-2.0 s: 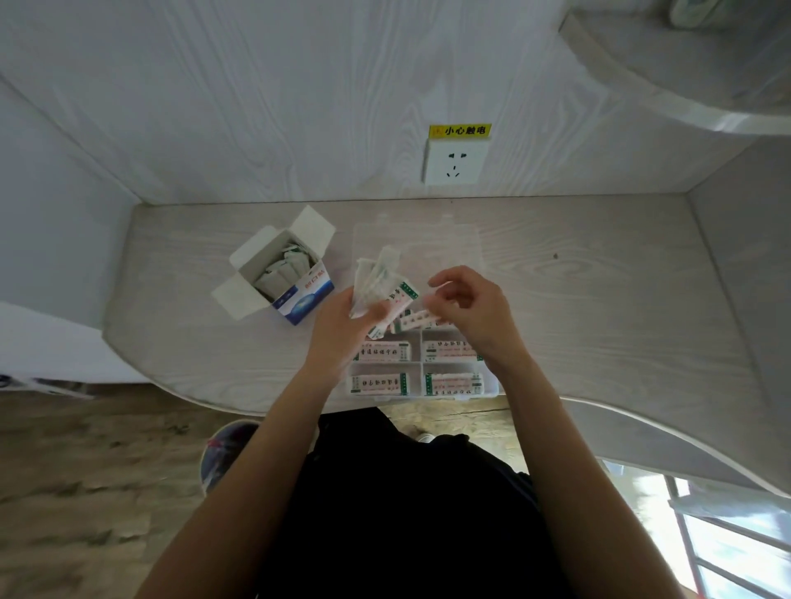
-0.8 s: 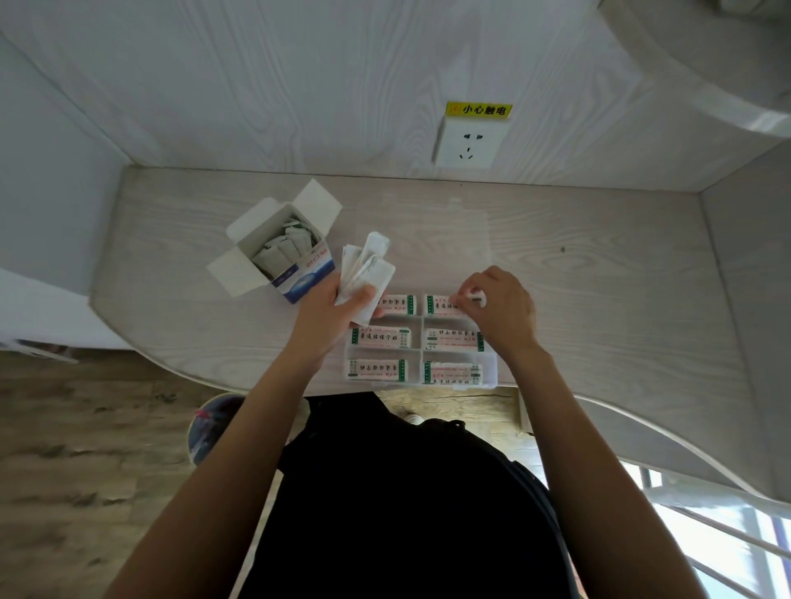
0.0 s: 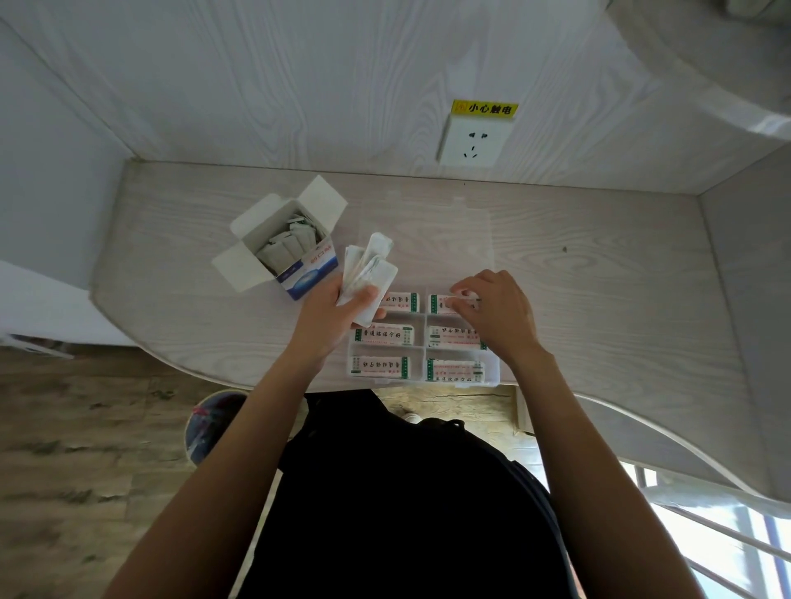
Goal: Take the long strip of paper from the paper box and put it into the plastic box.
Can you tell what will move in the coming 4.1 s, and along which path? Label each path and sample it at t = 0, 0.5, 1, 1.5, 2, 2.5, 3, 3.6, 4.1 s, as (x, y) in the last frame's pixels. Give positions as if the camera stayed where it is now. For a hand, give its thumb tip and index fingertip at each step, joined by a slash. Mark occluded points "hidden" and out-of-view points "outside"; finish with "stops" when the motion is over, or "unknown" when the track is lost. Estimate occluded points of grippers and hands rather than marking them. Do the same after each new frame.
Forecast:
bunch of paper strips: (367, 275) (391, 298) (380, 290) (319, 279) (318, 290) (321, 296) (334, 297) (370, 323) (388, 304)
pink and green paper strip: hidden hidden (406, 318) (408, 287) (380, 332) stops
left hand: (378, 283)/(379, 277) (403, 304)/(407, 296) (380, 293)/(386, 293) (318, 290)/(326, 289) (321, 297)/(328, 297) (322, 303)/(329, 304) (334, 304)/(338, 301) (364, 313)/(374, 318) (375, 309)/(385, 297)
right hand: (451, 295)/(455, 287) (401, 295)/(412, 269) (415, 293)/(422, 271) (409, 293)/(414, 269) (388, 326)/(382, 317) (376, 322)/(380, 311) (381, 308)/(381, 301) (389, 305)/(390, 292) (397, 282)/(394, 270)

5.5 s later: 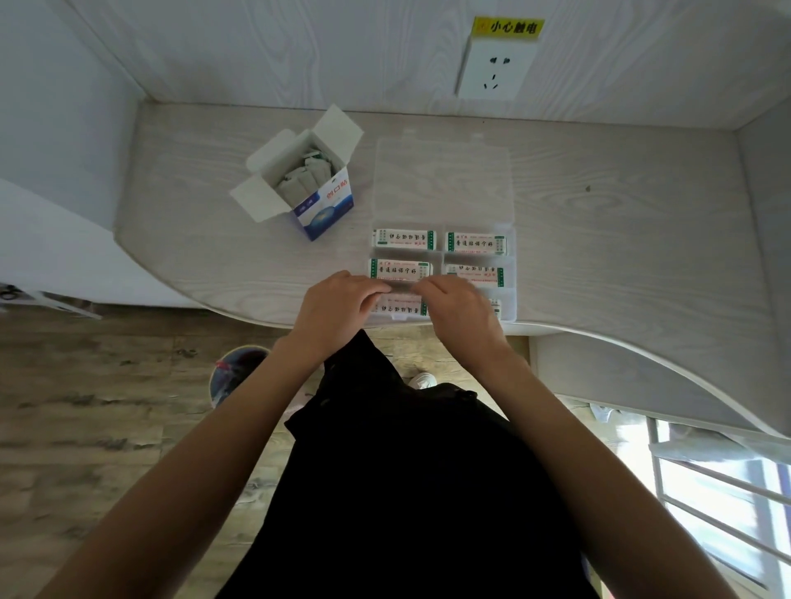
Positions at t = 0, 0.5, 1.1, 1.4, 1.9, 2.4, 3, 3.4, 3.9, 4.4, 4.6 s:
bunch of paper strips: hidden hidden (304, 181) (304, 181) (305, 162) (364, 152) (433, 224) (446, 267) (417, 254) (370, 267) (376, 265)
pink and green paper strip: hidden hidden hidden hidden hidden hidden hidden hidden (491, 270) (474, 270) (472, 275)
left hand: (378, 292)/(388, 282) (384, 293)/(388, 283) (331, 246)/(327, 231) (313, 209)/(261, 164) (310, 203)/(266, 161) (352, 158)/(323, 102) (439, 234)/(429, 224) (447, 260)/(460, 258) (422, 256)/(434, 248) (365, 268)/(363, 257) (371, 267)/(369, 256)
right hand: (444, 307)/(420, 293) (415, 298)/(426, 294) (407, 224)/(405, 219) (308, 149)/(308, 142) (310, 150)/(312, 147) (387, 147)/(387, 149) (450, 212)/(451, 213) (468, 258)/(470, 244) (513, 246)/(511, 252) (484, 262)/(481, 257) (484, 267)/(480, 261)

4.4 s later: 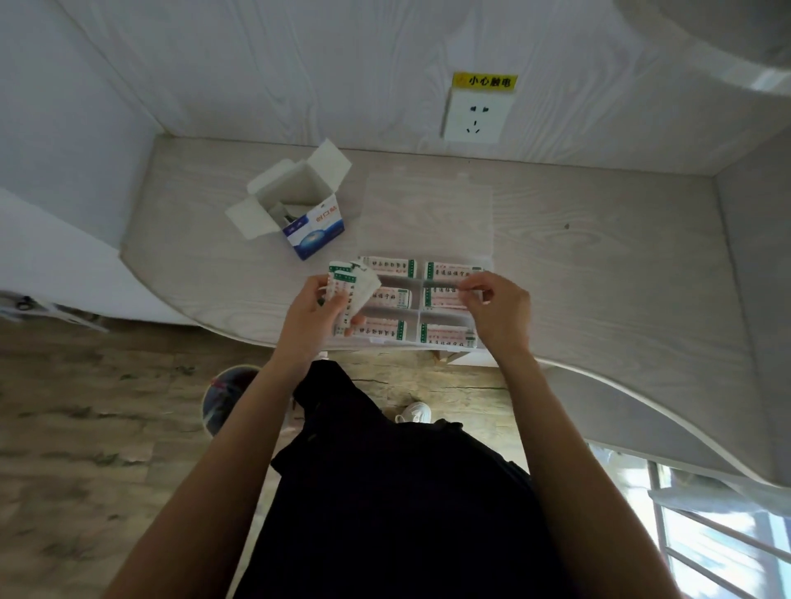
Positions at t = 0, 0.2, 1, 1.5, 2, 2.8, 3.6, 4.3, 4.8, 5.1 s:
bunch of paper strips: (350, 291) (355, 290) (388, 298) (378, 296) (326, 291) (326, 296) (344, 293) (352, 289) (318, 292) (323, 296)
pink and green paper strip: hidden hidden hidden (399, 270) (387, 312) (370, 328) stops
pink and green paper strip: hidden hidden hidden hidden hidden hidden (359, 298) (380, 307) (379, 317) (390, 317)
left hand: (345, 292)/(344, 282) (350, 291)/(349, 281) (380, 286)/(387, 285) (368, 296)/(371, 283) (318, 296)/(316, 284) (324, 304)/(314, 287) (344, 300)/(334, 279) (358, 305)/(342, 283) (314, 297)/(307, 285) (321, 303)/(313, 289)
right hand: (461, 291)/(457, 286) (461, 296)/(458, 290) (405, 293)/(413, 275) (422, 267)/(421, 267) (406, 313)/(412, 304) (389, 313)/(397, 313) (384, 291)/(383, 290) (388, 302)/(392, 285) (381, 316)/(386, 314) (384, 320)/(386, 311)

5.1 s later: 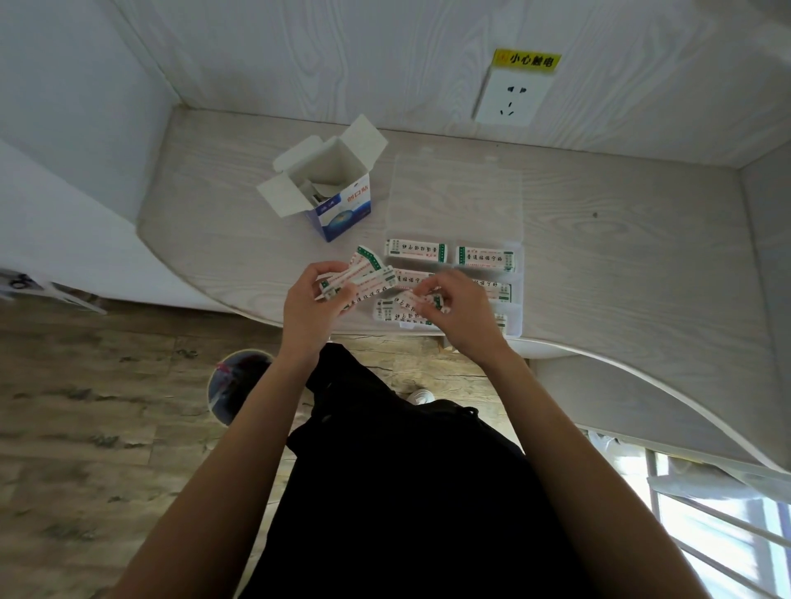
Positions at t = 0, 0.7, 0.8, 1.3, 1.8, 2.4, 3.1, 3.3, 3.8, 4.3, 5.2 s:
bunch of paper strips: (356, 278) (356, 275) (359, 275) (404, 276) (412, 286) (410, 313) stops
pink and green paper strip: (418, 301) (407, 234) (407, 234) (407, 234) (407, 234) (407, 234) (407, 234) (409, 232) (421, 265) (415, 280) (412, 281)
left hand: (352, 285)/(346, 270) (352, 283)/(347, 268) (355, 281)/(350, 267) (392, 278)/(396, 267) (392, 285)/(395, 278) (390, 310)/(386, 295) (390, 269)/(382, 247) (408, 273)/(386, 240) (392, 275)/(392, 253) (393, 277)/(388, 263) (329, 210)/(297, 153)
right hand: (415, 304)/(417, 295) (405, 309)/(406, 306) (404, 312)/(408, 308) (418, 285)/(420, 267) (428, 289)/(426, 285) (423, 303)/(428, 301) (412, 213)/(420, 197) (406, 213)/(413, 203) (440, 266)/(438, 259) (422, 274)/(426, 274) (363, 202)/(356, 187)

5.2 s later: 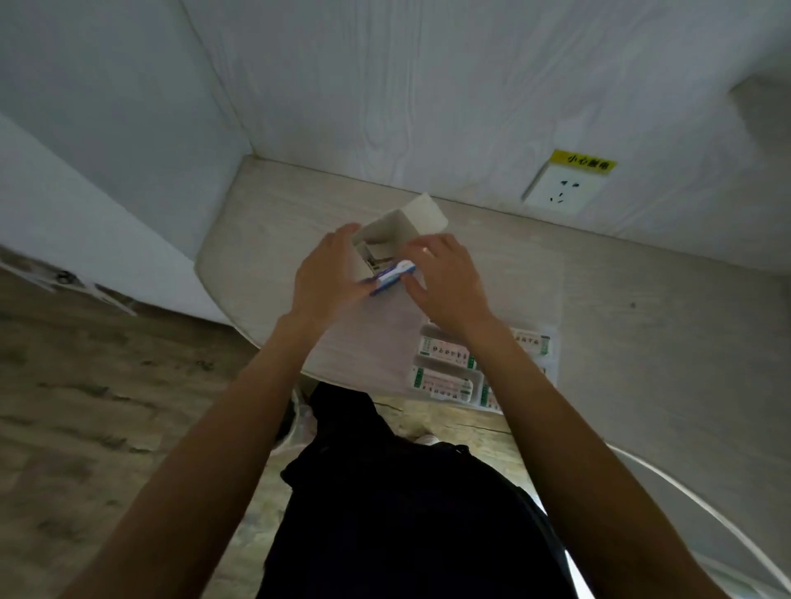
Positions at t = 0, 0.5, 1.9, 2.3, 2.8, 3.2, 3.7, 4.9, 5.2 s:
blue and white paper box: (387, 247) (397, 237) (412, 247) (381, 257) (367, 252) stops
bunch of paper strips: (381, 256) (390, 237) (453, 260) (468, 262) (481, 304) (510, 335) (543, 332) (592, 357) (593, 362)
pink and green paper strip: hidden hidden hidden (466, 254) (476, 291) (509, 322) (482, 312) (529, 359) (529, 370)
left hand: (378, 276)/(356, 220) (361, 268)/(363, 210) (386, 286)/(385, 221) (382, 288)/(346, 238) (459, 294)/(451, 281) (503, 322)/(504, 313) (467, 310)/(468, 303) (523, 349)/(523, 343) (521, 356)/(517, 349)
right hand: (412, 275)/(407, 258) (408, 273)/(400, 255) (461, 261)/(458, 257) (492, 263)/(494, 261) (496, 308)/(502, 292) (529, 343)/(538, 325) (562, 343)/(563, 325) (606, 373)/(609, 357) (606, 377)/(608, 361)

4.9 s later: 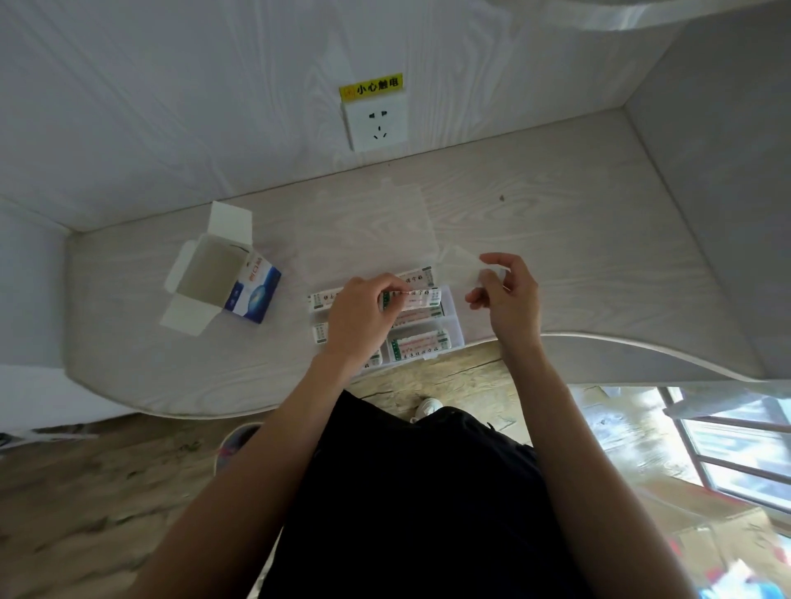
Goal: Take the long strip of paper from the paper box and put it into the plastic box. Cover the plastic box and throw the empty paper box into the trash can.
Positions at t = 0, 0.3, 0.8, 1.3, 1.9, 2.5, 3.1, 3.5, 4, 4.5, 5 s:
bunch of paper strips: (467, 268) (470, 271) (440, 280) (417, 311) (425, 333) (422, 341) stops
left hand: (406, 292)/(406, 286) (410, 299)/(406, 294) (395, 266)/(404, 273) (407, 321)/(408, 304) (400, 345)/(390, 314) (407, 344)/(398, 332) (419, 345)/(405, 328) (417, 345)/(399, 330) (385, 293)/(378, 282) (329, 270)/(318, 250) (301, 267)/(308, 277)
right hand: (486, 276)/(481, 260) (488, 280)/(482, 264) (464, 284)/(458, 271) (429, 322)/(427, 311) (444, 328)/(433, 317) (447, 331)/(442, 329) (435, 329)/(450, 323) (437, 327)/(448, 324) (440, 299)/(441, 293) (432, 238)/(434, 221) (405, 221)/(419, 200)

